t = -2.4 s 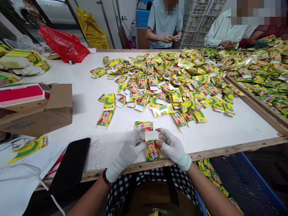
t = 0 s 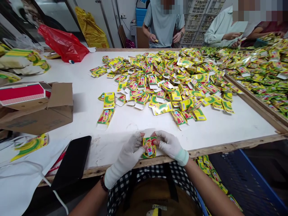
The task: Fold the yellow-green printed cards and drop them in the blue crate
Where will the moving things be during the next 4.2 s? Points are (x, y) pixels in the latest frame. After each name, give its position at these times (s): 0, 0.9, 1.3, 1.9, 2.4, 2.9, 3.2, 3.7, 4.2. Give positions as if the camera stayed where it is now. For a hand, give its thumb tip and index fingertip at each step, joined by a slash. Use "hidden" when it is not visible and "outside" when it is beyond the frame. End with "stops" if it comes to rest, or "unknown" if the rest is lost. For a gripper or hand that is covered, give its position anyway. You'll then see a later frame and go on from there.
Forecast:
yellow-green printed card: (105, 118) (105, 118) (105, 118) (108, 117) (150, 139) (151, 147) (151, 146) (152, 148) (152, 150)
left hand: (145, 146)/(144, 136) (145, 139)/(145, 137) (141, 151)/(146, 151) (110, 124)/(102, 114) (140, 137)/(135, 127) (146, 141)/(148, 140) (147, 140)/(144, 132) (146, 143)/(148, 142) (147, 147)/(148, 147)
right hand: (155, 141)/(152, 138) (151, 139)/(145, 139) (157, 151)/(147, 144) (201, 135)/(178, 138) (152, 138)/(149, 128) (155, 141)/(152, 137) (157, 138)/(155, 129) (158, 141)/(154, 141) (157, 146)/(154, 144)

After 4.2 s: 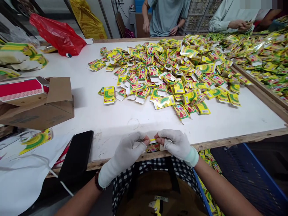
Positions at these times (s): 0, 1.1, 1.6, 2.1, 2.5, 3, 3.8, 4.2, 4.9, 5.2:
yellow-green printed card: (153, 145) (252, 160) hidden hidden hidden hidden hidden hidden hidden hidden
yellow-green printed card: (109, 95) (108, 94) (138, 131) (151, 137) (152, 143) (153, 143) (154, 143) (154, 143) (265, 196) hidden
yellow-green printed card: (164, 103) (164, 103) (164, 103) (164, 103) (164, 103) (164, 103) (164, 103) (164, 103) (163, 101) (153, 128)
left hand: (148, 142)/(149, 141) (117, 99)/(108, 93) (139, 128)/(136, 125) (147, 132)/(144, 126) (147, 135)/(145, 132) (150, 138)/(151, 135) (149, 138)/(151, 137) (146, 149)/(152, 142) (161, 110)/(161, 102) (151, 130)/(146, 120)
right hand: (158, 140)/(155, 139) (211, 132)/(191, 129) (146, 140)/(140, 126) (159, 138)/(157, 128) (158, 135)/(155, 131) (156, 136)/(154, 135) (161, 136)/(156, 138) (164, 146)/(156, 142) (183, 132)/(176, 124) (157, 133)/(153, 125)

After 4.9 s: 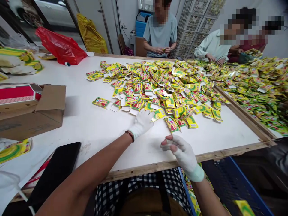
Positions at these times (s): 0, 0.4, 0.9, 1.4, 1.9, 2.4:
yellow-green printed card: (156, 115) (146, 141) (146, 153) (147, 153) (147, 156) (162, 149)
left hand: (154, 123)/(155, 115) (144, 143)/(140, 133) (140, 150)/(141, 143) (141, 147)/(139, 140) (140, 151)/(143, 151) (139, 127)/(138, 122)
right hand: (174, 145)/(168, 137) (150, 146)/(146, 138) (154, 149)/(151, 141) (151, 146)/(147, 140) (152, 150)/(146, 148) (174, 140)/(167, 137)

